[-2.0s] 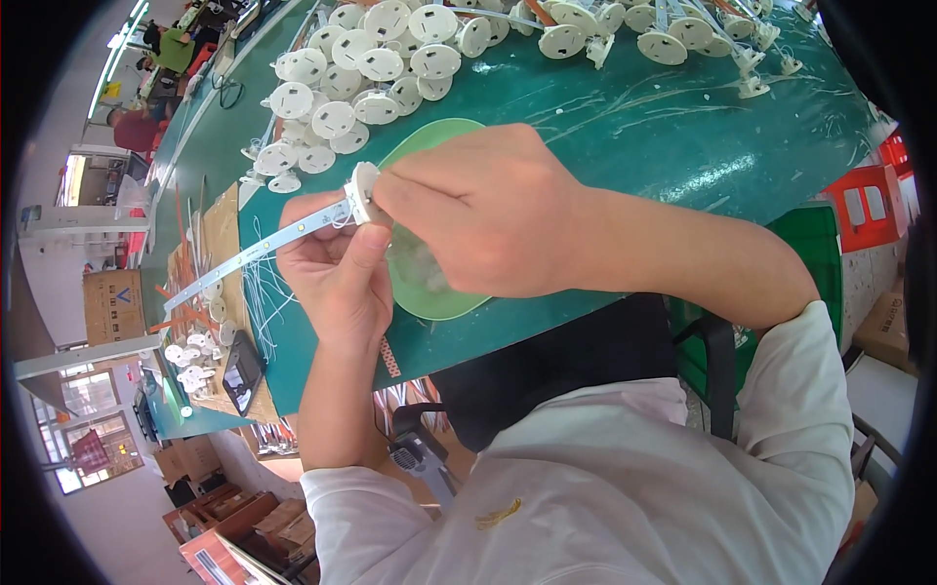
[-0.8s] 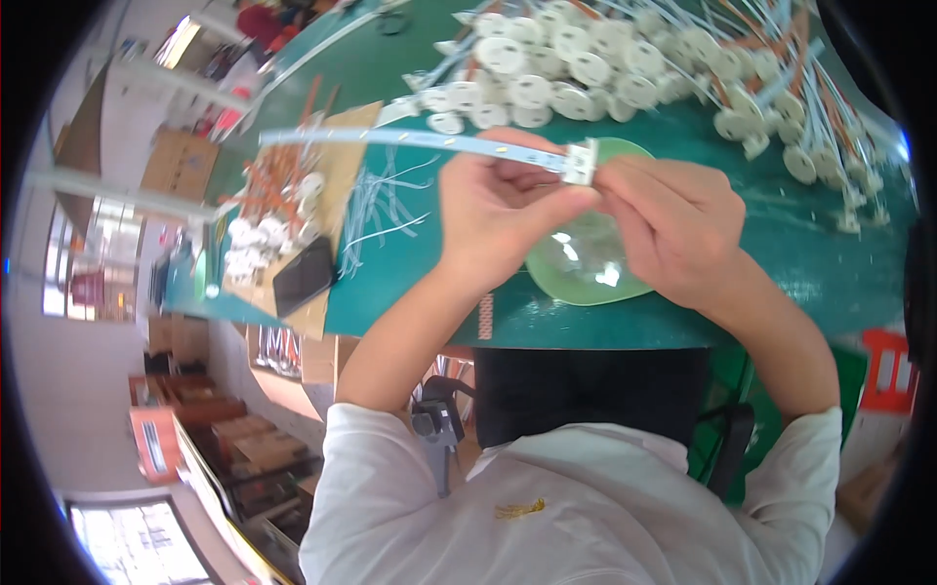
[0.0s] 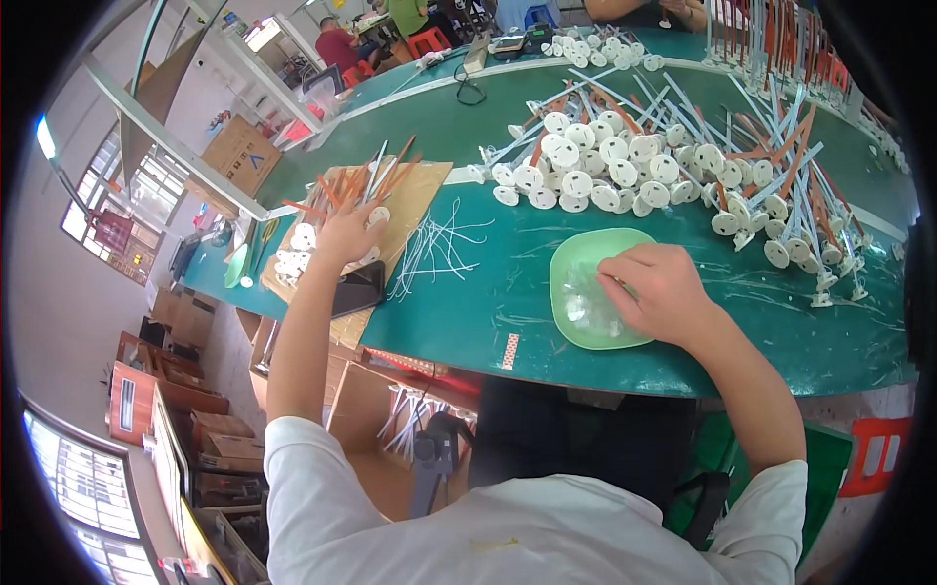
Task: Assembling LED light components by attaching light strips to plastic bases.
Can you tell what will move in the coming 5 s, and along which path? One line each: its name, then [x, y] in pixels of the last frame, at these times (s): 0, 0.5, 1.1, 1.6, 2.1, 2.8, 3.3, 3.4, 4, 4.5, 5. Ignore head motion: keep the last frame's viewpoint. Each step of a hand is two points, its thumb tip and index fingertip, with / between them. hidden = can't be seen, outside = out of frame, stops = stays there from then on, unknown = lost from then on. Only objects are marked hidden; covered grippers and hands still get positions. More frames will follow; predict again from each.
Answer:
LED strip with round white base: [387, 196] [380, 176] stops
LED strip with round white base: hidden hidden [495, 169] [480, 188] [413, 133] [606, 230] [586, 173] [586, 175] [562, 170] [528, 155] [535, 167]
left hand: [383, 222]/[372, 202] [388, 195]/[373, 189] [481, 170]/[472, 160] [475, 199]/[465, 177] [408, 212]/[420, 192] [603, 274]/[611, 230] [602, 281]/[624, 244] [600, 276]/[624, 240] [585, 250]/[608, 210] [585, 224]/[585, 189] [577, 219]/[585, 194]
right hand: [615, 280]/[613, 277] [623, 297]/[618, 291] [606, 302]/[606, 298] [607, 303]/[607, 296] [599, 273]/[599, 261] [637, 273]/[617, 253] [623, 265]/[615, 253] [625, 269]/[615, 256] [629, 241]/[629, 219] [617, 303]/[612, 295] [618, 273]/[614, 266]

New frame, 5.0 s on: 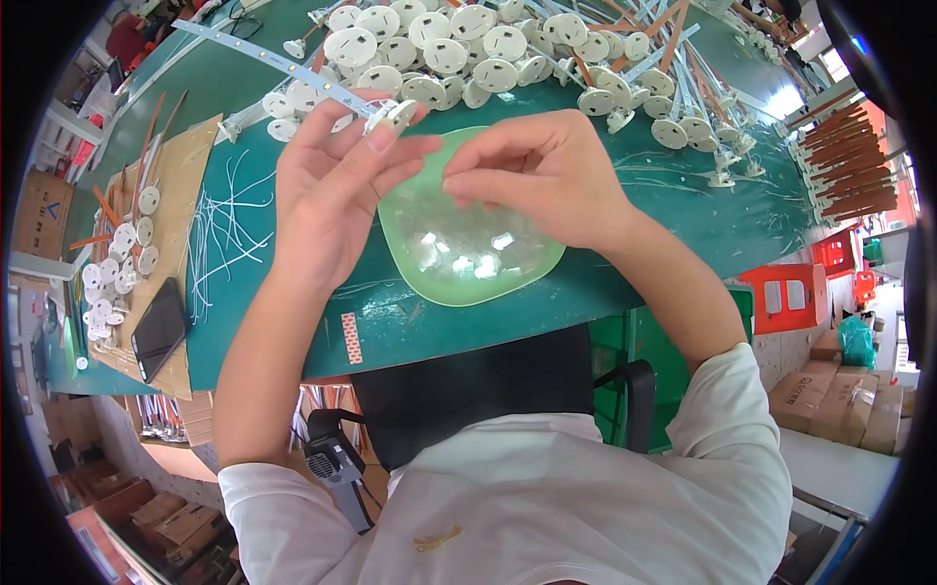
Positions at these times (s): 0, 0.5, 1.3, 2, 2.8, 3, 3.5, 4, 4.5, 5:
LED strip with round white base: [307, 75] [321, 76] [295, 134] [295, 186] [304, 159] [295, 162] [311, 151] [294, 170] [297, 197] [297, 177]
left hand: [384, 129]/[391, 92] [397, 143]/[408, 96] [393, 162]/[389, 97] [431, 215]/[412, 122] [403, 201]/[404, 119] [400, 204]/[399, 118] [381, 180]/[408, 145] [413, 186]/[413, 145] [391, 193]/[394, 139] [374, 175]/[387, 128]
right hand: [463, 192]/[454, 183] [468, 165]/[458, 148] [475, 157]/[475, 139] [467, 208]/[458, 179] [458, 200]/[460, 177] [451, 205]/[462, 186] [457, 193]/[455, 180] [451, 193]/[443, 191] [461, 196]/[458, 196] [454, 180]/[447, 171]

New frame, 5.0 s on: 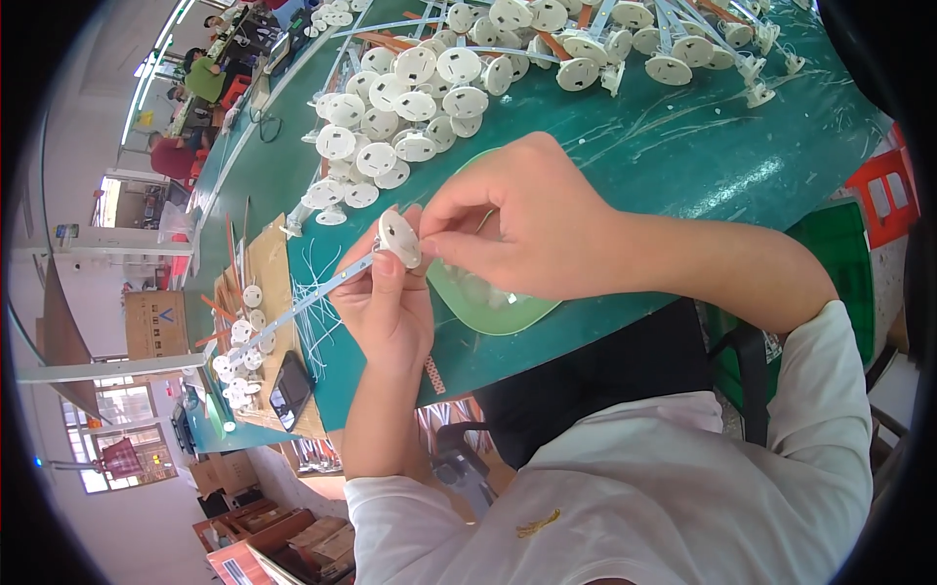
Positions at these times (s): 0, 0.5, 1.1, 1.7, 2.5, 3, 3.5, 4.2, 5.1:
LED strip with round white base: [325, 288] [324, 288] [332, 294] [321, 286] [211, 343] hidden hidden hidden hidden
LED strip with round white base: hidden hidden hidden hidden [307, 121] [307, 121] [281, 140] [296, 89] [358, 139]
left hand: [384, 259]/[385, 210] [368, 261]/[373, 210] [375, 278]/[378, 213] [385, 279]/[376, 218] [217, 342]/[221, 356] [290, 170]/[273, 164] [290, 170]/[283, 158] [359, 189]/[397, 132] [383, 219]/[426, 156]
right hand: [443, 241]/[439, 233] [449, 226]/[447, 224] [444, 243]/[443, 242] [444, 253]/[438, 255] [472, 224]/[466, 223] [483, 248]/[478, 245] [489, 253]/[483, 253] [441, 199]/[415, 155] [462, 189]/[439, 179]

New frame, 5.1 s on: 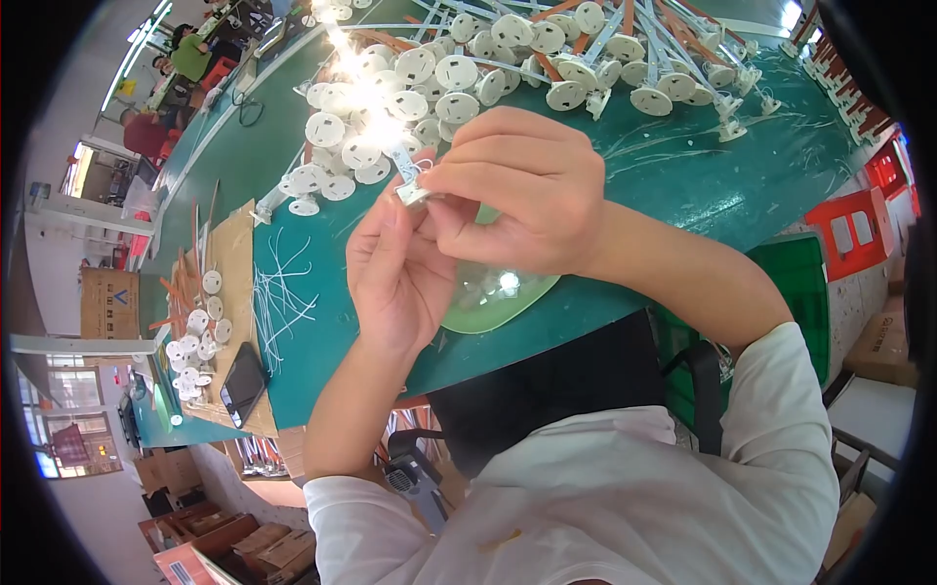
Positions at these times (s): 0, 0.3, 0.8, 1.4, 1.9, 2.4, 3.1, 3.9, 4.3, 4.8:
LED strip with round white base: [375, 117] [383, 108] [247, 152] [275, 205] [314, 230] [325, 236] [311, 247] [365, 238] [367, 228] [244, 192]
left hand: [373, 205]/[422, 151] [366, 210]/[419, 153] [324, 178]/[318, 134] [411, 198]/[387, 140] [381, 218]/[376, 149] [385, 230]/[382, 171] [399, 221]/[372, 168] [391, 242]/[367, 173] [356, 221]/[357, 173] [376, 182]/[350, 146]
right hand: [454, 186]/[439, 171] [443, 195]/[431, 178] [474, 224]/[463, 216] [477, 262]/[468, 257] [446, 190]/[432, 180] [439, 206]/[429, 200] [446, 205]/[438, 199] [435, 237]/[449, 219] [433, 218]/[446, 213] [443, 198]/[427, 176]

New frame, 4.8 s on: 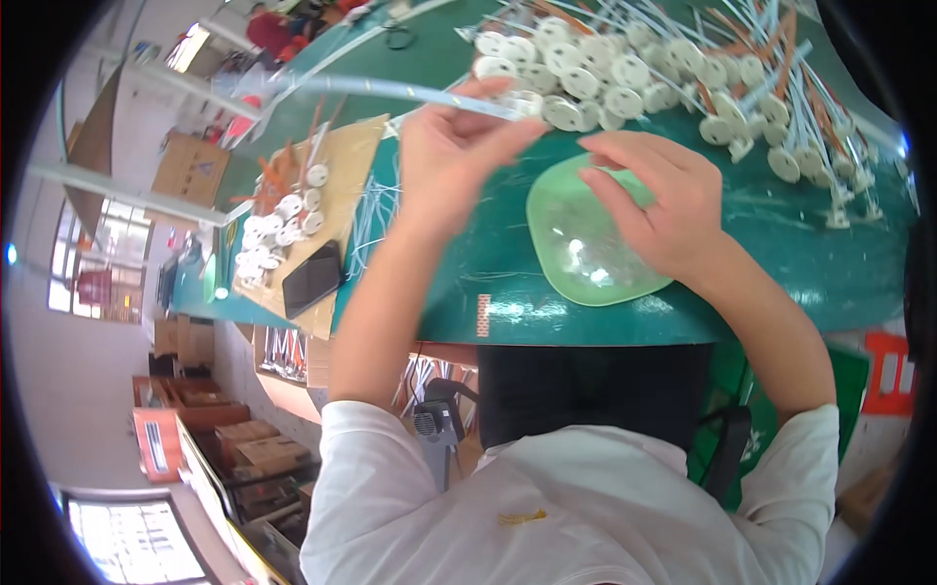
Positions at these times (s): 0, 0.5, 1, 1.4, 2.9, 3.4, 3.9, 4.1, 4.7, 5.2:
LED strip with round white base: [410, 92] [245, 201] hidden hidden hidden hidden hidden hidden hidden hidden
LED strip with round white base: [416, 116] [416, 116] [416, 116] [402, 109] [554, 95] [549, 87] [491, 68] [484, 67] [462, 121] [472, 122]
left hand: [534, 134]/[515, 94] [256, 201]/[244, 206] [373, 137]/[359, 112] [367, 162]/[363, 139] [587, 176]/[605, 130] [573, 178]/[593, 133] [559, 149]/[550, 95] [564, 147]/[554, 99] [564, 156]/[543, 110] [559, 162]/[544, 114]
right hand: [599, 171]/[595, 145] [596, 175]/[594, 162] [594, 198]/[590, 185] [594, 203]/[590, 191] [608, 180]/[589, 149] [615, 180]/[585, 150] [617, 218]/[594, 176] [609, 260]/[599, 228] [605, 193]/[598, 187] [607, 174]/[593, 145]

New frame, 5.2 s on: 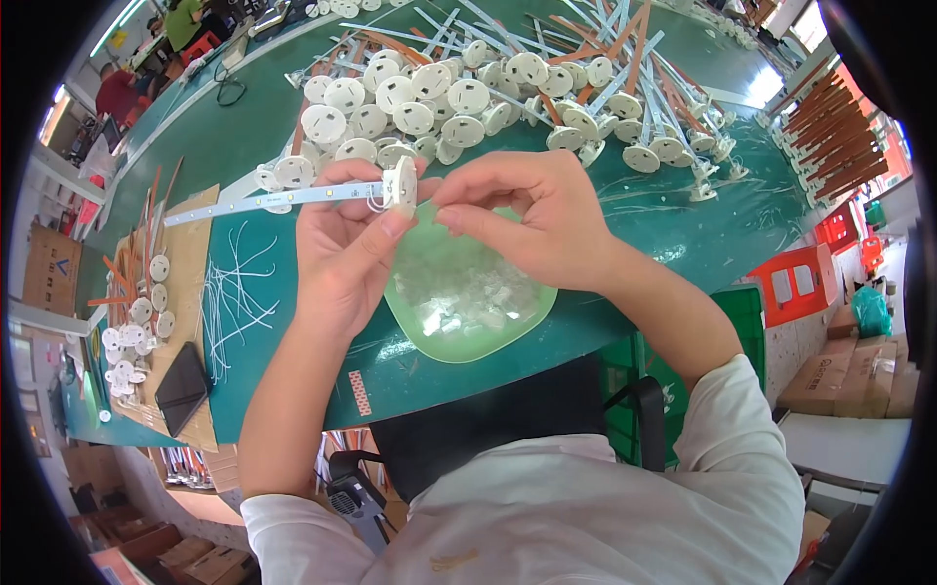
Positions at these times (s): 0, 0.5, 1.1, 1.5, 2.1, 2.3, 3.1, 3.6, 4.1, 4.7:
LED strip with round white base: [300, 196] [308, 201] [321, 197] [328, 183] [341, 275] [348, 271] [333, 258] [166, 234] [87, 302] hidden
left hand: [401, 217]/[379, 165] [413, 238]/[392, 162] [392, 232]/[377, 164] [386, 228]/[385, 167] [402, 273]/[406, 151] [410, 283]/[414, 162] [386, 250]/[396, 162] [328, 185]/[338, 166] [113, 302]/[113, 333] [191, 156]/[168, 156]
right hand: [454, 217]/[435, 190] [459, 225]/[447, 216] [448, 220]/[452, 207] [449, 211]/[455, 200] [440, 235]/[445, 225] [444, 235]/[449, 224] [442, 236]/[451, 224] [439, 227]/[435, 215] [442, 242]/[436, 224] [447, 262]/[447, 249]

